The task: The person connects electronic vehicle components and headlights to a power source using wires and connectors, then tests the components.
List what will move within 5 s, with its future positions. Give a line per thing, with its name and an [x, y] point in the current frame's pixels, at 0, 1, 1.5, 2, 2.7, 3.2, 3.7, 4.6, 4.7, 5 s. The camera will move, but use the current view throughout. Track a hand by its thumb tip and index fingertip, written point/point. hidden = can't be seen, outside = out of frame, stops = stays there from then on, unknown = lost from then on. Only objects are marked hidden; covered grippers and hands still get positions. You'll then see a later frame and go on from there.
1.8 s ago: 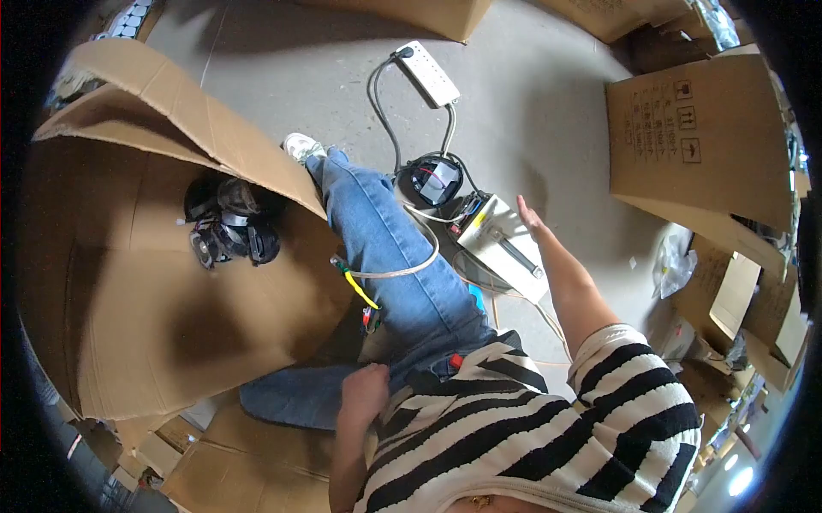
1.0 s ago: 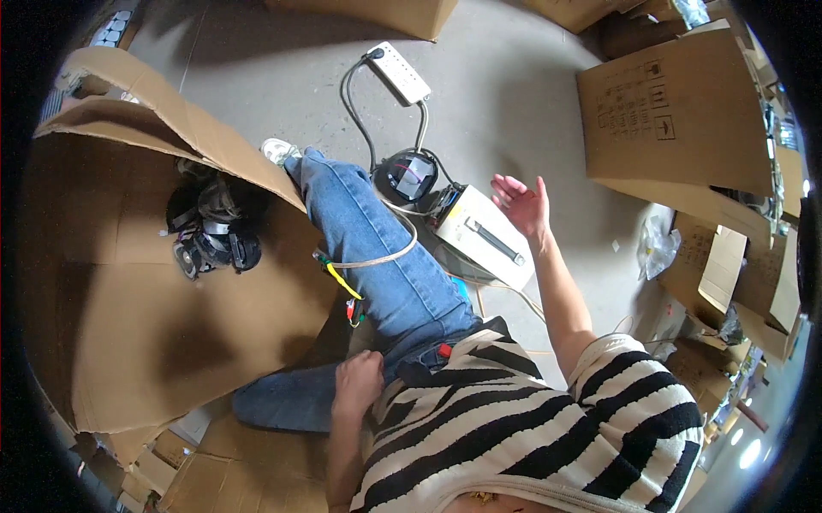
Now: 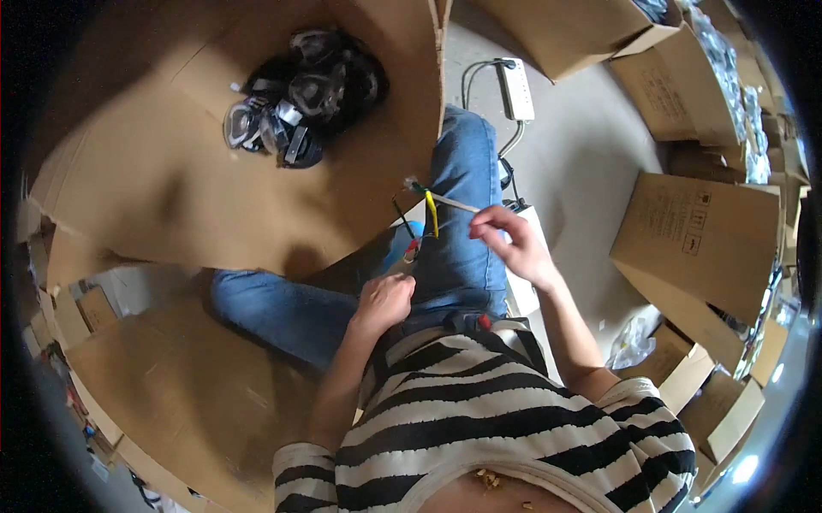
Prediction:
grey handheld test switch with wires: hidden [392, 166] [453, 173] [432, 197] [423, 216] [430, 227] [518, 215] [462, 241] [460, 239] [454, 238]
left hand: [406, 290]/[405, 292] [415, 205]/[421, 208] [440, 243]/[440, 237] [452, 251]/[444, 243] [420, 243]/[413, 231] [428, 254]/[422, 237] [374, 219]/[373, 215] [300, 106]/[288, 103] [299, 105]/[287, 104] [290, 102]/[275, 103]
right hand: [480, 230]/[476, 229] [386, 171]/[392, 149] [449, 175]/[450, 170] [425, 212]/[428, 187] [418, 238]/[422, 204] [433, 253]/[433, 212] [521, 236]/[511, 195] [460, 264]/[456, 229] [458, 261]/[454, 227] [452, 261]/[448, 227]

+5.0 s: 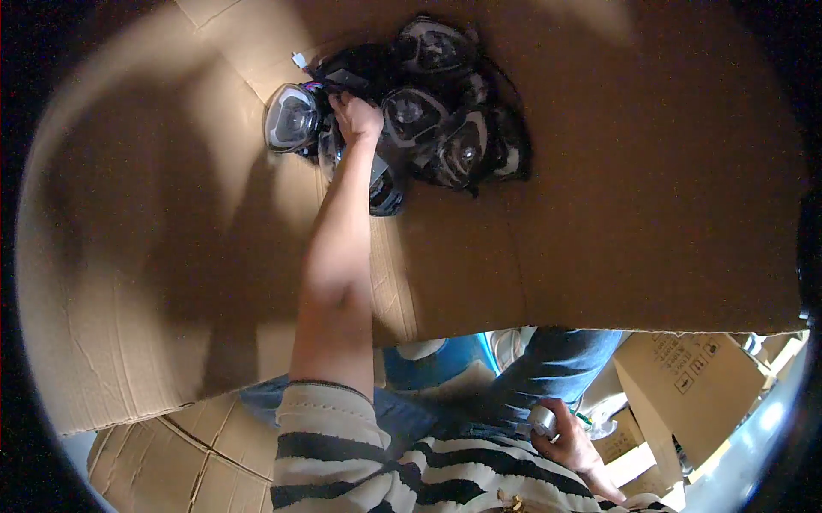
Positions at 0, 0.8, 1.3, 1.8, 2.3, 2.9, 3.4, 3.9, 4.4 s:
grey handheld test switch with wires: [543, 421] [536, 414] [542, 404] [607, 430] [600, 442] [589, 438] [559, 421] [551, 401] [517, 401]
black headlight with wire and white plug: hidden hidden [381, 218] [509, 381] [507, 393] [488, 396] [402, 252] [409, 246] [392, 237]
black headlight with wire and white plug: [383, 190] [383, 190] [383, 190] [383, 190] [383, 190] [383, 190] [383, 190] [381, 185] [363, 173]
left hand: [368, 105]/[344, 97] [343, 77]/[345, 76] [433, 254]/[439, 239] [526, 412]/[544, 407] [527, 435]/[550, 431] [526, 439]/[541, 434] [346, 189]/[358, 191] [348, 163]/[355, 169] [335, 157]/[340, 164]
right hand: [534, 442]/[541, 405] [527, 431]/[534, 398] [531, 426]/[536, 388] [585, 455]/[593, 413] [580, 459]/[595, 425] [602, 443]/[586, 418] [547, 436]/[557, 405] [543, 421]/[549, 383] [510, 426]/[522, 380]

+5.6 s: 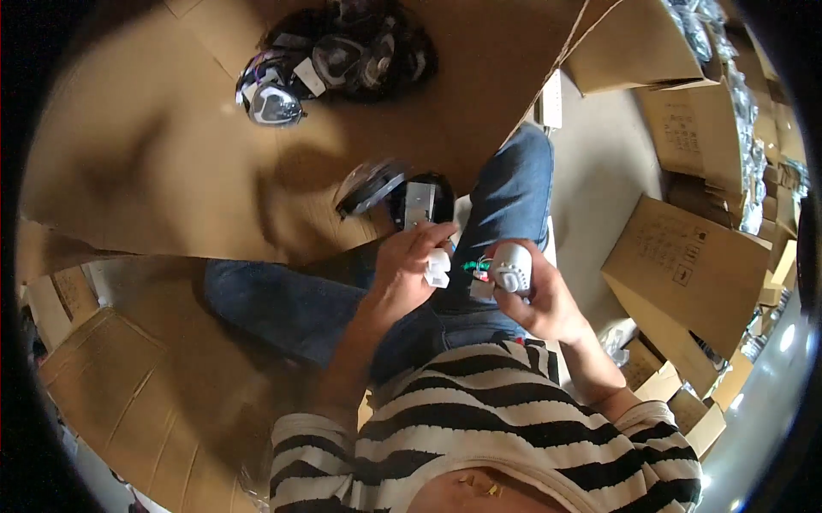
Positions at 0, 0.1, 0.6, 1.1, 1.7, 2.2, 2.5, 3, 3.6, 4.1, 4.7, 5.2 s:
grey handheld test switch with wires: [511, 267] [517, 266] [538, 265] [548, 270] [567, 272] [560, 276] [572, 279] [556, 284] [550, 279] [599, 277] [594, 275] [615, 249]
black headlight with wire and white plug: [424, 203] [429, 214] [395, 236] [424, 234] [438, 220] [434, 222] [440, 224] [438, 226] [433, 231] [363, 256] [410, 265] [433, 120]
black headlight with wire and white plug: [370, 187] [398, 177] [424, 202] [414, 193] [386, 223] [384, 219] [387, 224] [387, 223] [382, 233] [443, 241] [479, 225] [410, 165]
left hand: [446, 247]/[451, 221] [454, 255]/[468, 219] [460, 285]/[489, 233] [465, 288]/[493, 233] [473, 283]/[499, 234] [474, 281]/[492, 234] [475, 284]/[493, 232] [474, 291]/[498, 242] [479, 294]/[496, 246] outside outside [403, 49]/[419, 48]
right hand: [500, 298]/[493, 249] [505, 295]/[499, 248] [525, 295]/[519, 250] [533, 295]/[534, 251] [544, 293]/[547, 254] [536, 299]/[539, 260] [544, 302]/[549, 259] [533, 304]/[542, 262] [561, 285]/[542, 260] [621, 279]/[583, 260] [605, 284]/[579, 252] [598, 262]/[603, 231]

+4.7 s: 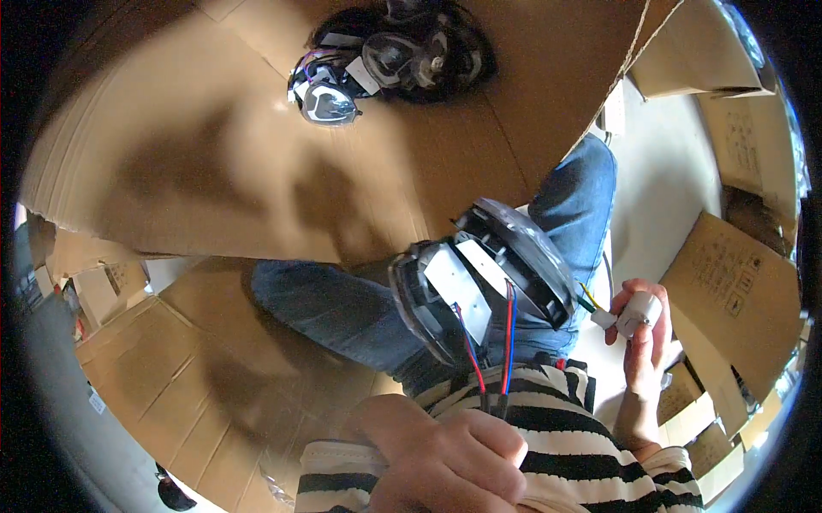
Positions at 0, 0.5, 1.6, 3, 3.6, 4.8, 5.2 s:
grey handheld test switch with wires: [638, 314] [665, 284] [661, 246] [674, 287] [668, 339] [669, 296] [622, 354]
black headlight with wire and white plug: [439, 300] [477, 146] [478, 114] [415, 255] [442, 252] [482, 216] [470, 197]
black headlight with wire and white plug: [518, 260] [455, 188] [406, 104] [490, 237] [492, 254] [510, 228] [489, 227]
black headlight with wire and white plug: [432, 60] hidden hidden [521, 160] [514, 172] [522, 139] [517, 138]
left hand: outside [447, 54]/[466, 52] [471, 7]/[469, 13] [560, 350]/[580, 340] [598, 363]/[596, 357] [587, 320]/[581, 302] [576, 306]/[574, 292]
right hand: [647, 328]/[627, 285] [646, 297]/[655, 263] [641, 260]/[650, 227] [649, 323]/[644, 267] [650, 365]/[652, 324] [650, 316]/[661, 271] [596, 366]/[616, 323]

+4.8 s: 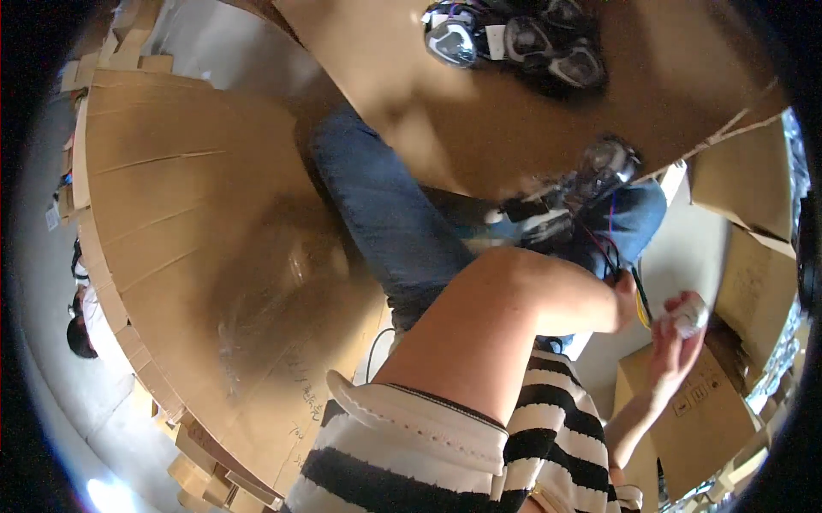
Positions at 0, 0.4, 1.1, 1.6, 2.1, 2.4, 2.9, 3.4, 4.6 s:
grey handheld test switch with wires: [688, 317] [668, 327] [699, 327] [642, 298] [668, 251] [670, 252] [654, 185] [649, 195] [658, 222]
black headlight with wire and white plug: [529, 209] [529, 187] [527, 299] [85, 418] [167, 427] hidden hidden hidden hidden
black headlight with wire and white plug: [555, 228] [537, 219] [672, 290] [66, 336] [114, 346] hidden hidden hidden hidden
black headlight with wire and white plug: [606, 164] [600, 160] [743, 184] [114, 314] [144, 330] hidden hidden hidden hidden
right hand: [673, 325]/[686, 299] [648, 330]/[669, 300] [694, 334]/[698, 304] [631, 303]/[635, 280] [670, 255]/[667, 230] [687, 264]/[679, 239] [546, 358]/[546, 346] [502, 422]/[511, 423] [665, 372]/[667, 337]

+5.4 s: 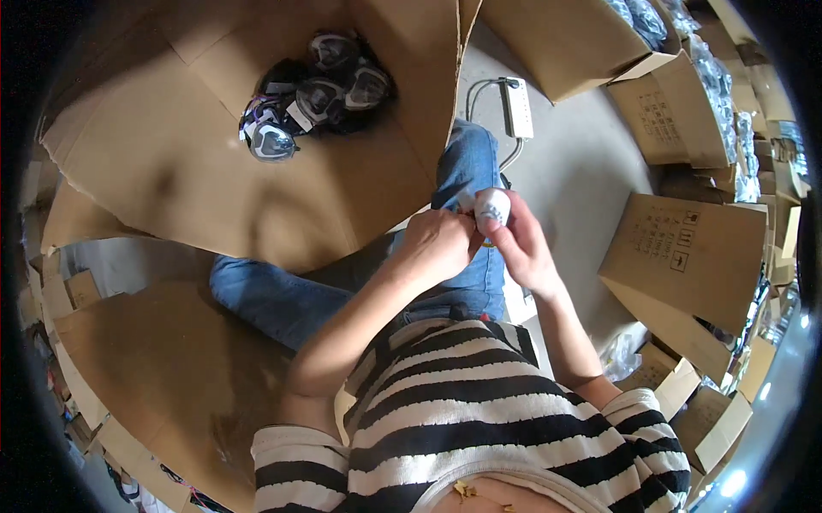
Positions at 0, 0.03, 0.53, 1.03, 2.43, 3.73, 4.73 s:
grey handheld test switch with wires: [492, 208] [487, 210] [489, 206] [500, 207] [513, 276] [481, 218] [474, 209]
black headlight with wire and white plug: [367, 87] [367, 87] [367, 87] [367, 87] [367, 87] [375, 187] [417, 183]
large open cardboard box: [276, 115] [276, 115] [276, 115] [276, 115] [271, 123] [333, 150] [333, 150]
left hand: [481, 228]/[464, 236] [483, 230]/[465, 237] [455, 221]/[459, 216] [462, 235]/[464, 234] unknown
right hand: [498, 217]/[488, 199] [491, 219]/[484, 199] [489, 207]/[479, 199] [483, 227]/[489, 196] [504, 293]/[501, 257] [470, 240]/[467, 206] [468, 236]/[464, 200]

